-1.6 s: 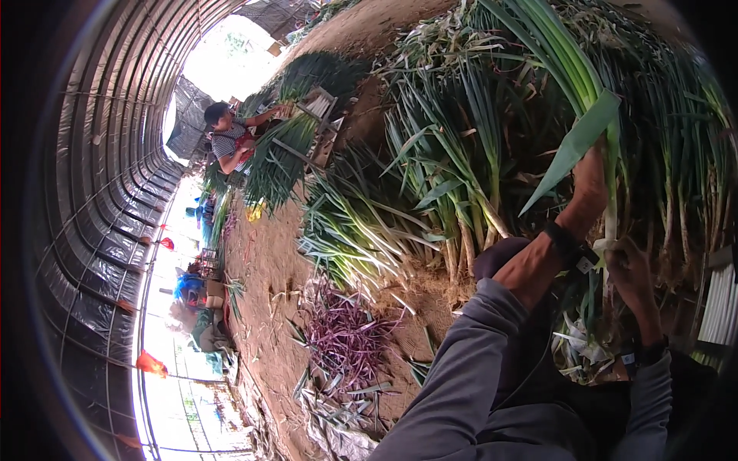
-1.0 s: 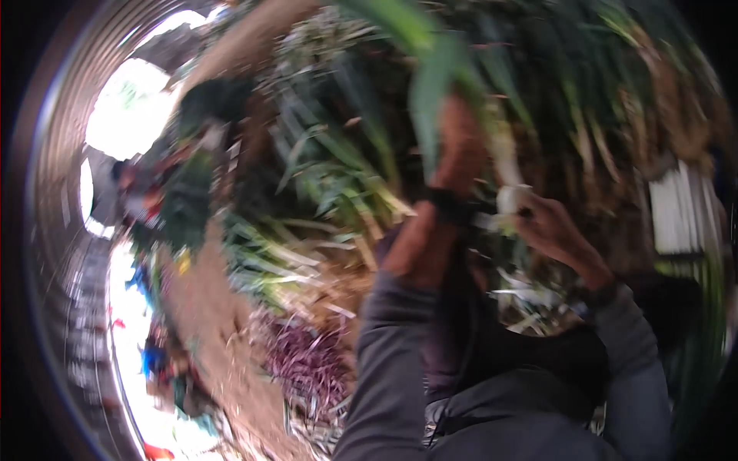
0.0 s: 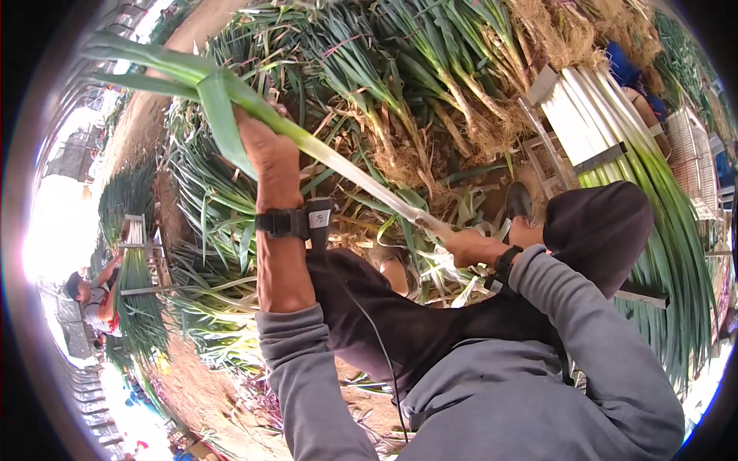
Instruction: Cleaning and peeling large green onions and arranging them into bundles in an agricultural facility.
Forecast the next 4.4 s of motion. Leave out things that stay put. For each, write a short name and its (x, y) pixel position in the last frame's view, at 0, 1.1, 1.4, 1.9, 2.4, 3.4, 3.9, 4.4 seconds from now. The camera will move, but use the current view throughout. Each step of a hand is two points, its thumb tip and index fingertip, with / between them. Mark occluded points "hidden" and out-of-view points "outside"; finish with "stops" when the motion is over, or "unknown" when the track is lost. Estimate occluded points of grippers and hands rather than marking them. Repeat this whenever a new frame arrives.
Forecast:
large green onion: (288, 129) (239, 155) (246, 152) (258, 165) (229, 163) (311, 111) (380, 127) (379, 127)
left hand: (219, 102)/(240, 99) (172, 155)/(191, 145) (191, 159)/(212, 142) (215, 171)/(234, 157) (190, 174)/(209, 156) (279, 94)/(281, 82) (358, 99)/(360, 83) (359, 97)/(356, 83)
right hand: (462, 259)/(458, 255) (397, 206)/(396, 191) (383, 181)/(380, 176) (404, 227)/(405, 218) (524, 158)/(515, 145) (402, 143)/(399, 121) (389, 133)/(390, 118) (383, 130)/(386, 119)

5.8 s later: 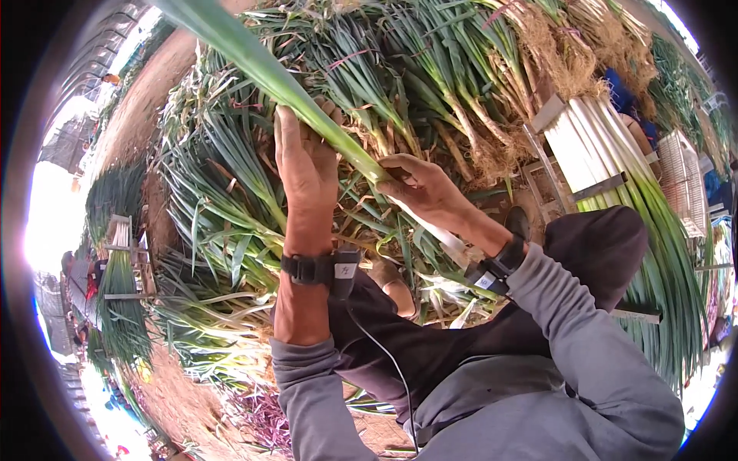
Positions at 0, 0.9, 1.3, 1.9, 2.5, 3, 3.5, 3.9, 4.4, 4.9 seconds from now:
large green onion: (341, 141) (363, 131) (362, 126) (266, 136) (256, 149) (273, 162) (298, 117) (453, 105) hidden (673, 199)
left hand: (295, 108)/(301, 95) (325, 90)/(337, 75) (333, 85)/(330, 73) (222, 103)/(209, 102) (227, 140)/(203, 128) (223, 153)/(215, 148) (249, 126)/(253, 118) (417, 111)/(430, 103) (429, 144)/(428, 140) (526, 120)/(513, 123)
right hand: (379, 191)/(376, 171) (404, 186)/(407, 176) (406, 197)/(409, 181) (465, 265)/(467, 256) (419, 219)/(424, 207) (432, 202)/(428, 204) (423, 204)/(426, 173) (479, 102)/(456, 106) unknown

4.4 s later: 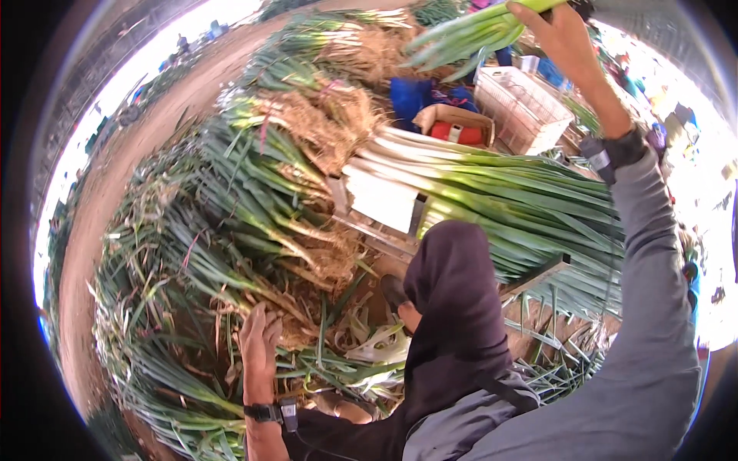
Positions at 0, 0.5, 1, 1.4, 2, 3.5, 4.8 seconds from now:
large green onion: (533, 7) (505, 143) (488, 153) (484, 155) (486, 153) (473, 157) (502, 164)
left hand: (259, 312)/(263, 302) (314, 230)/(313, 234) (416, 154)/(412, 147) (420, 158)/(417, 148) (420, 156)/(418, 151) (424, 157)/(424, 147) (424, 155)/(423, 149)
right hand: (520, 10)/(523, 5) (510, 152)/(517, 144) (499, 166)/(499, 158) (497, 168)/(503, 165) (498, 168)/(502, 161) (484, 171)/(480, 162) (517, 176)/(522, 173)

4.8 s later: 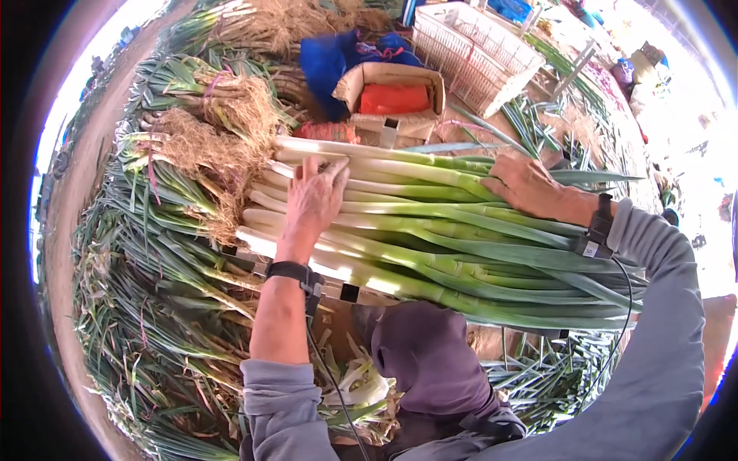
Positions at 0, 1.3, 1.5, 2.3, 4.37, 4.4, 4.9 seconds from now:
large green onion: (467, 181) (452, 178) (452, 178) hidden hidden hidden hidden
left hand: (344, 174)/(343, 160) (347, 175)/(344, 159) (346, 178)/(341, 162) (203, 343)/(206, 325) (193, 455)/(194, 444) (192, 452)/(193, 440) outside/(189, 455)
right hand: (490, 189)/(496, 180) (512, 248)/(508, 192) (509, 247)/(504, 195) (500, 223)/(489, 177) outside outside outside/(263, 455)

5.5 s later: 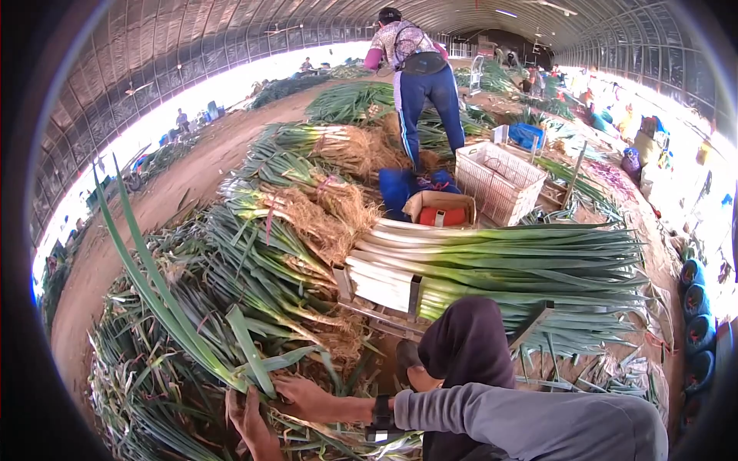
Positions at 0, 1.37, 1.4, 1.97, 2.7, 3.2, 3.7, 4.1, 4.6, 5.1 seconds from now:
large green onion: (236, 380) (182, 398) (183, 403) (216, 391) (198, 411) (194, 405) (207, 406) (233, 402) (219, 411) (236, 400)
left hand: (251, 389)/(242, 377) (175, 391)/(168, 375) (174, 395)/(167, 379) (201, 387)/(210, 373) (186, 404)/(184, 398) (180, 403)/(177, 391) (193, 404)/(193, 394) (215, 398)/(221, 388) (193, 401)/(190, 395) (222, 396)/(210, 381)
right hand: (274, 405)/(269, 387) (357, 423)/(360, 418) (358, 423)/(359, 416) (262, 397)/(261, 401) (368, 426)/(365, 420) (309, 431)/(303, 426) (256, 401)/(247, 393) (238, 394)/(227, 380) (270, 420)/(259, 402) (253, 422)/(247, 412)

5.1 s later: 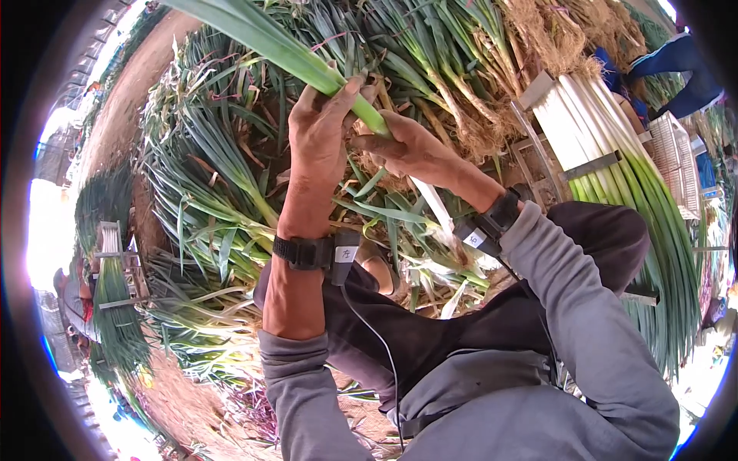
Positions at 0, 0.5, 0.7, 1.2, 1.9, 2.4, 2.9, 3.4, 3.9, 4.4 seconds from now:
large green onion: (360, 106) (310, 96) (306, 110) (310, 109) (247, 125) (246, 123) (233, 140) (237, 135) (234, 158) (222, 147)
left hand: (350, 88)/(340, 67) (276, 71)/(266, 53) (258, 73)/(263, 57) (267, 70)/(278, 68) (197, 96)/(208, 90) (190, 98)/(201, 93) (175, 124)/(202, 111) (167, 126)/(177, 120) (187, 156)/(205, 148) (183, 150)/(199, 139)
right hand: (359, 146)/(357, 130) (390, 160)/(381, 142) (368, 162)/(362, 149) (363, 166)/(366, 159) (427, 234)/(429, 230) (446, 239)/(440, 224) (410, 235)/(409, 237) (391, 205)/(394, 172) (433, 229)/(429, 242) (483, 213)/(474, 198)

